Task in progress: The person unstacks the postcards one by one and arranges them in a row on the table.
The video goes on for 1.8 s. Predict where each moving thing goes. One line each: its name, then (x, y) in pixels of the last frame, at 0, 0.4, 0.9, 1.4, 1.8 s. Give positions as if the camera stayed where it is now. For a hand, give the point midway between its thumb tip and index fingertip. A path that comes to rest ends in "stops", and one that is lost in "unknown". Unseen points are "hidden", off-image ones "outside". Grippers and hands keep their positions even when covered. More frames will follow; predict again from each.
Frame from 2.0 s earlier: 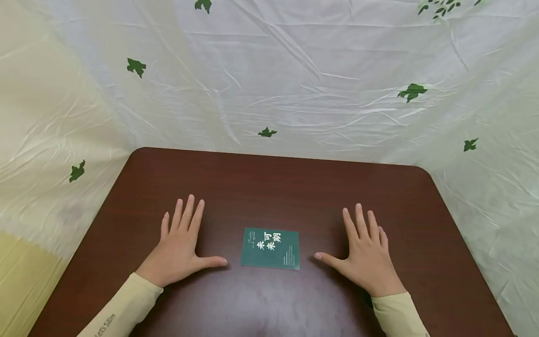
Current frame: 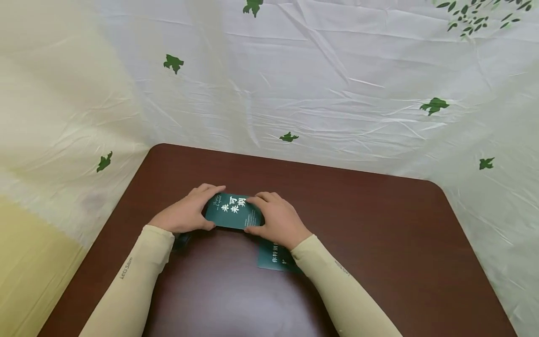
green postcard with four large characters: (233, 213) (201, 200) (197, 197) stops
left hand: (230, 204) (201, 194) (196, 192) (201, 187) (259, 211)
right hand: (256, 213) (226, 202) (221, 199) (234, 192) (276, 226)

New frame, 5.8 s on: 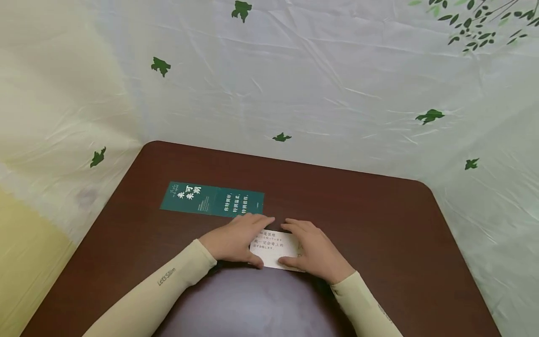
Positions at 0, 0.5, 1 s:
right hand: (288, 240) (295, 252) (297, 249)

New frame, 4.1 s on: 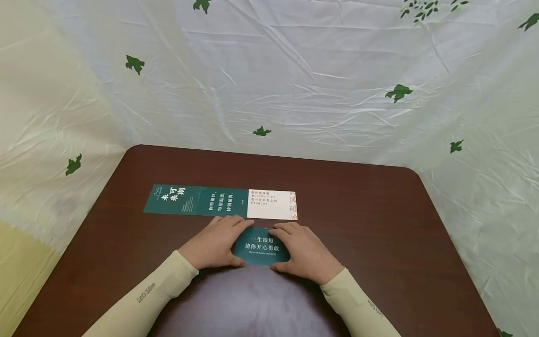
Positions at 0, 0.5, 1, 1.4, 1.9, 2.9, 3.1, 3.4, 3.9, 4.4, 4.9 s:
green postcard with two text lines: (262, 246) (261, 249) (262, 248) (279, 236) (324, 206) (331, 203) (326, 202) stops
left hand: (260, 241) (260, 243) (261, 241) (276, 230) (313, 205) (318, 205) (318, 202) (303, 205) (267, 239) (264, 243) (265, 243)
right hand: (278, 247) (277, 248) (279, 246) (294, 235) (331, 209) (336, 207) (333, 204) (315, 207) (279, 247) stops

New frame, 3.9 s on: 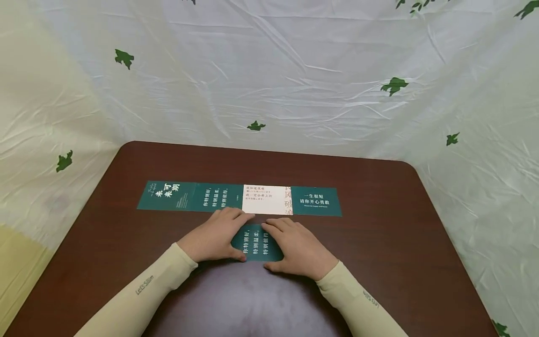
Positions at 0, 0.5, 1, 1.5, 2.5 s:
green postcard with three text lines: (257, 242) (257, 244) (257, 243) (264, 239) (363, 202)
left hand: (261, 235) (258, 239) (259, 239) (266, 234) (362, 198)
right hand: (272, 243) (274, 242) (273, 242) (279, 238) (373, 200)

